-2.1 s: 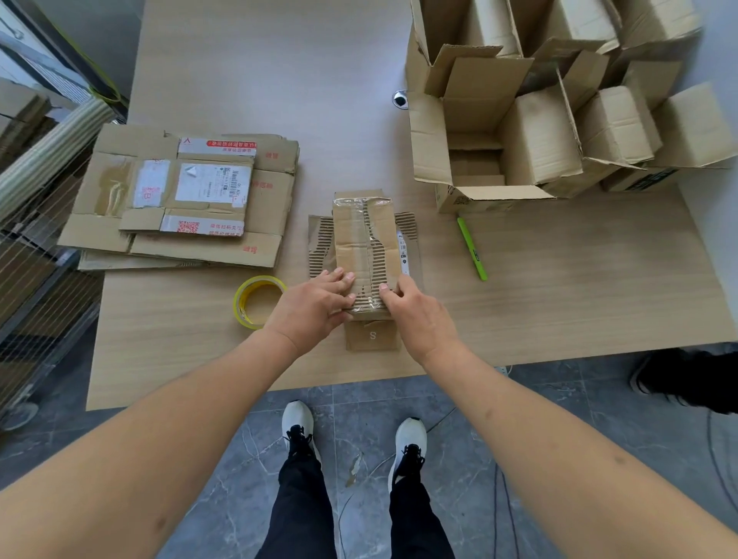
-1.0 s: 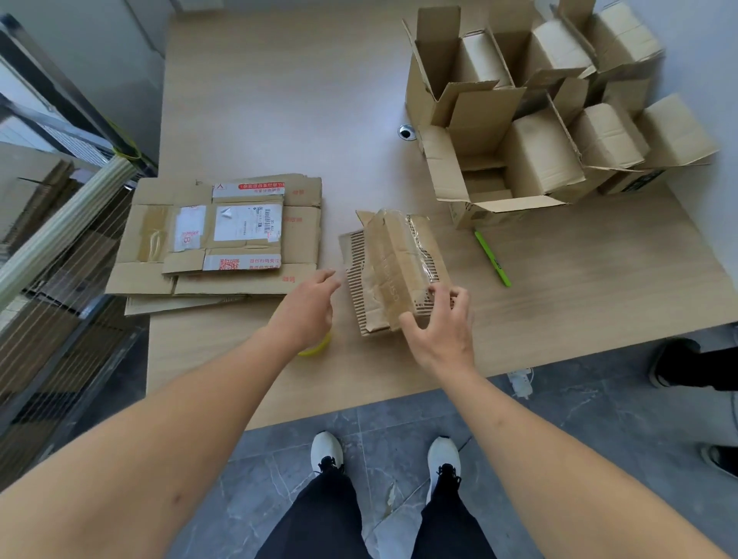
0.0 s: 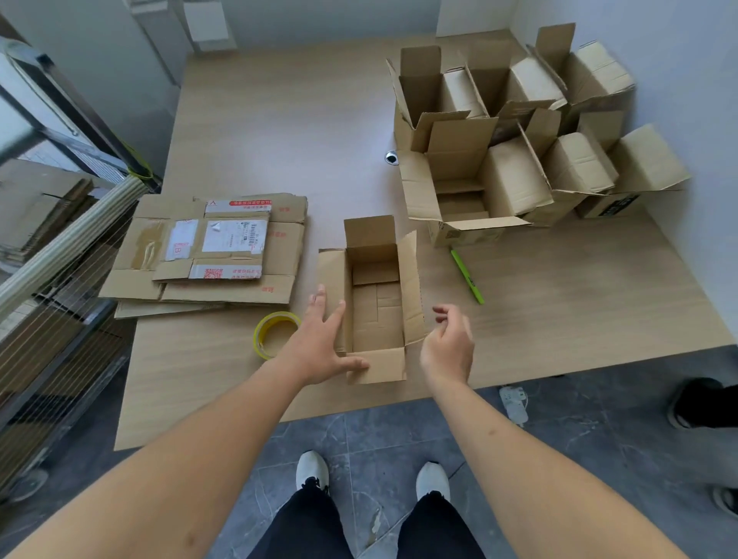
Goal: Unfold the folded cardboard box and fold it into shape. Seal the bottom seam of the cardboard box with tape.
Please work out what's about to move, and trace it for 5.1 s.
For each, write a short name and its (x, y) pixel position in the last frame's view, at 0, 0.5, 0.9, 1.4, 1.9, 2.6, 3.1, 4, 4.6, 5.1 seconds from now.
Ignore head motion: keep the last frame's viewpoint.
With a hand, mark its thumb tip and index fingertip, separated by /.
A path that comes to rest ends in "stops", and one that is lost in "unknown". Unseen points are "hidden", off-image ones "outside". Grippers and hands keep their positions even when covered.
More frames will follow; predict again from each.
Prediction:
narrow brown cardboard box: (374, 300) (376, 301) (370, 314) (431, 314) (624, 344) (688, 295) (666, 277) (645, 256) stops
left hand: (371, 361)/(340, 296) (376, 361)/(345, 296) (358, 364)/(339, 303) (393, 352)/(387, 275) (640, 367)/(624, 282) (710, 295)/(692, 245) (675, 278)/(657, 245) (683, 272)/(659, 232) (737, 181)/(683, 130) (412, 242)/(364, 197)
right hand: (448, 324)/(436, 309) (406, 333)/(420, 296) (403, 351)/(407, 308) (478, 380)/(492, 324) (737, 430)/outside outside outside (717, 264)/(698, 242) outside (493, 220)/(465, 206)

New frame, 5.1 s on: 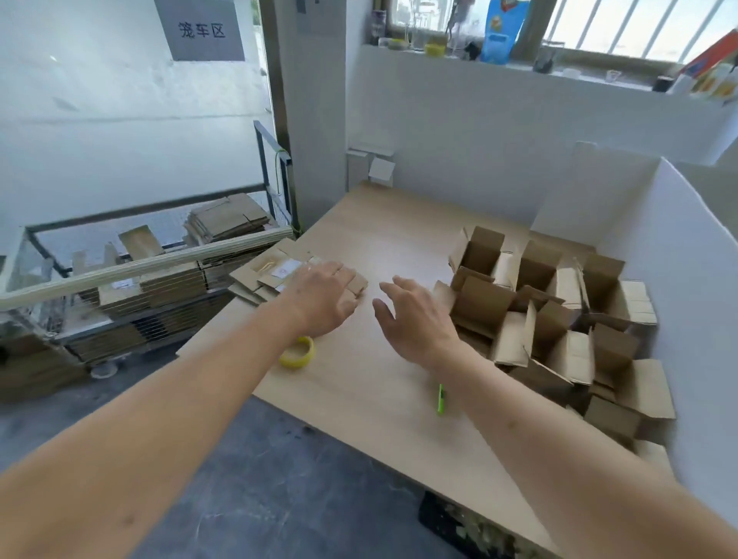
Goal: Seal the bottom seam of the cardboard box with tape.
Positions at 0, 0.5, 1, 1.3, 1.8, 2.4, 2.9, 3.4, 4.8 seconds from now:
small cardboard box with white labels and red-printed tape: (288, 272) (288, 272) (288, 272) (288, 272) (302, 273) (301, 238) (333, 235) (355, 282) (381, 383)
left hand: (355, 297)/(351, 272) (286, 261)/(289, 241) (279, 254)/(282, 242) (285, 264)/(291, 254) (295, 266)/(293, 255) (293, 237)/(306, 207) (321, 256)/(338, 227) (346, 284)/(370, 257) (372, 384)/(392, 357)
right hand: (381, 299)/(386, 295) (303, 253)/(315, 257) (307, 257)/(319, 255) (311, 273)/(325, 273) (308, 276)/(334, 278) (312, 238)/(338, 245) (337, 223)/(351, 232) (363, 267)/(402, 270) (410, 408)/(419, 406)

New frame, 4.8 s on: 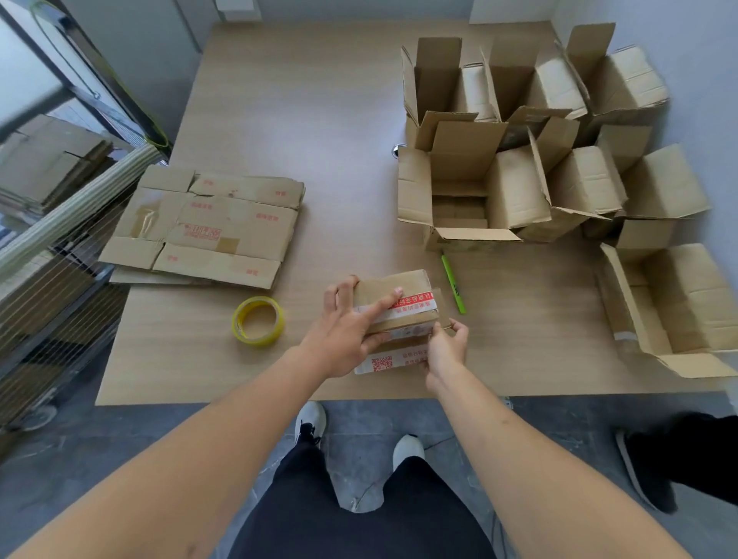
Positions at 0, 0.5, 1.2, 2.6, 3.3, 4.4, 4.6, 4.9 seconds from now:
small cardboard box with white labels and red-printed tape: (394, 319) (398, 339) (352, 313) (330, 339) stops
yellow tape roll: (258, 322) (258, 322) (258, 322) (295, 306) (298, 308) (298, 302) (304, 307) (301, 310)
left hand: (389, 331)/(399, 287) (385, 352)/(398, 307) (325, 336)/(311, 267) (313, 332)/(320, 304) (294, 337)/(317, 310) (298, 301)/(316, 275) (304, 296)/(330, 274) (315, 296)/(332, 262)
right hand: (438, 329)/(445, 320) (442, 344)/(447, 345) (361, 299)/(360, 280) (319, 327)/(321, 312) (334, 309)/(326, 275) (333, 297)/(332, 307) (334, 301)/(335, 311) (340, 301)/(338, 312)

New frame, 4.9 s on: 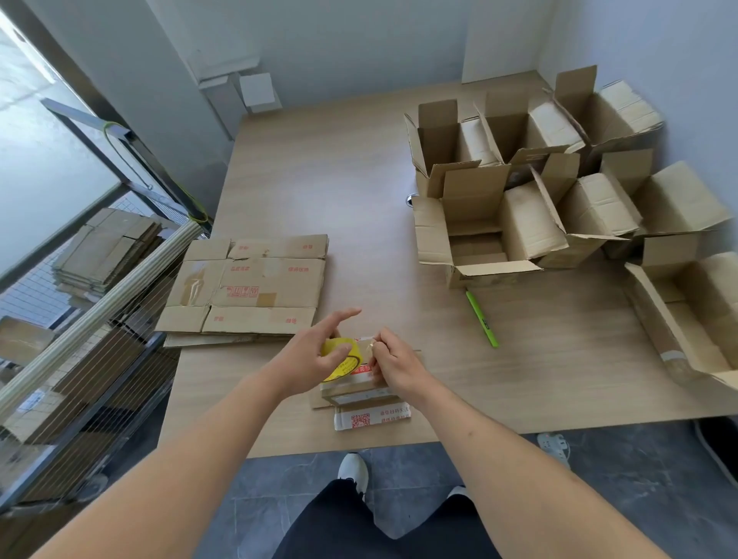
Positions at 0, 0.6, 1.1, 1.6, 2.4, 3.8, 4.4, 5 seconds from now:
small cardboard box with white labels and red-printed tape: (364, 384) (364, 384) (364, 384) (364, 384) (364, 384) (366, 380) (382, 371) (397, 344)
yellow tape roll: (339, 357) (363, 348) (374, 348) (382, 344) (385, 349) (277, 404) (317, 394) (340, 376)
left hand: (350, 343)/(364, 309) (393, 345)/(394, 306) (385, 332)/(396, 319) (393, 331)/(405, 315) (396, 333)/(407, 317) (312, 380)/(310, 348) (338, 379)/(344, 359) (344, 379)/(352, 351)
right hand: (374, 345)/(373, 356) (414, 339)/(422, 352) (412, 353)/(415, 364) (401, 360)/(410, 370) (394, 348)/(393, 355) (400, 349)/(399, 355) (398, 342)/(405, 348) (356, 350)/(396, 321)

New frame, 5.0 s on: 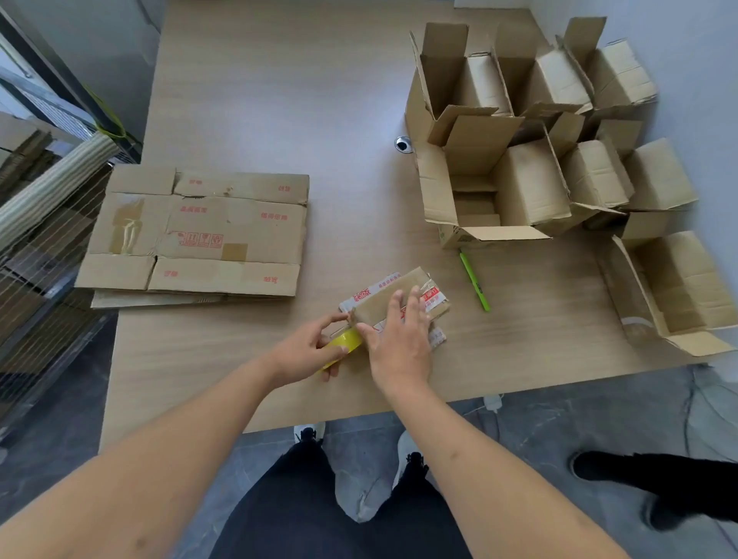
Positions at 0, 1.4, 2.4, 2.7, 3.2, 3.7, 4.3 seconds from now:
small cardboard box with white labels and red-printed tape: (394, 309) (405, 295) stops
yellow tape roll: (340, 346) (344, 330) (343, 332) (344, 338) (344, 337) (337, 337) (349, 345)
green utility knife: (474, 280) (471, 273) (399, 329) (388, 338) (375, 342) (388, 352) (465, 350)
left hand: (345, 349)/(349, 317) (352, 315)/(351, 312) (348, 317)/(346, 323) (350, 322)/(347, 327) (352, 326)/(351, 332) (349, 329)/(348, 333) (357, 332)/(360, 339)
right hand: (361, 318)/(404, 287) (469, 304)/(463, 294) (394, 329)/(389, 307) (385, 342)/(381, 317) (383, 344)/(371, 322) (396, 350)/(385, 344) (468, 370)/(462, 334)

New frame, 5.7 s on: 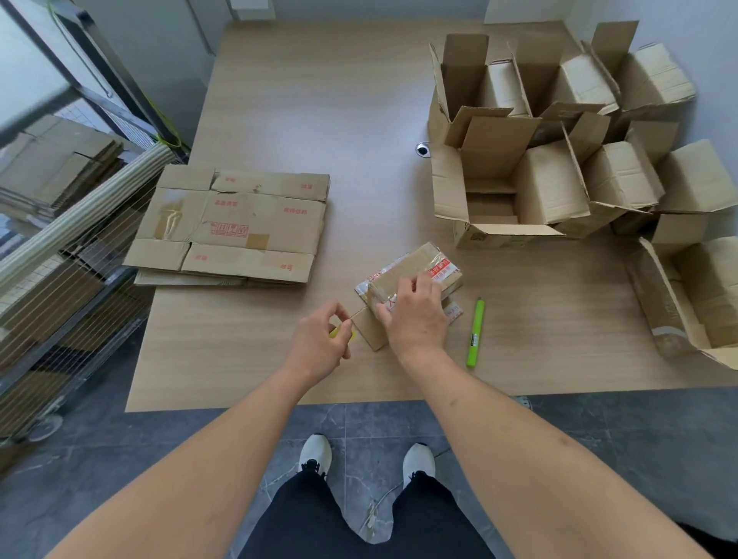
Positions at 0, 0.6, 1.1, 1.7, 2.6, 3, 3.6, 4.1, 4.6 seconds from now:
small cardboard box with white labels and red-printed tape: (408, 290) (375, 291) stops
yellow tape roll: (339, 332) (325, 308) (341, 305) (352, 301) (324, 325) (332, 319) (336, 322) stops
left hand: (349, 322)/(347, 327) (336, 292)/(333, 297) (354, 295)/(349, 301) (368, 289)/(364, 295) (353, 326)/(361, 284) (355, 318)/(364, 284) stops
right hand: (378, 303)/(403, 290) (395, 322)/(375, 288) (354, 303)/(356, 299) (378, 294)/(375, 288) (428, 316)/(422, 318) (422, 314)/(417, 313) (421, 320)/(415, 317) (412, 315)/(424, 299) (410, 319)/(408, 314)

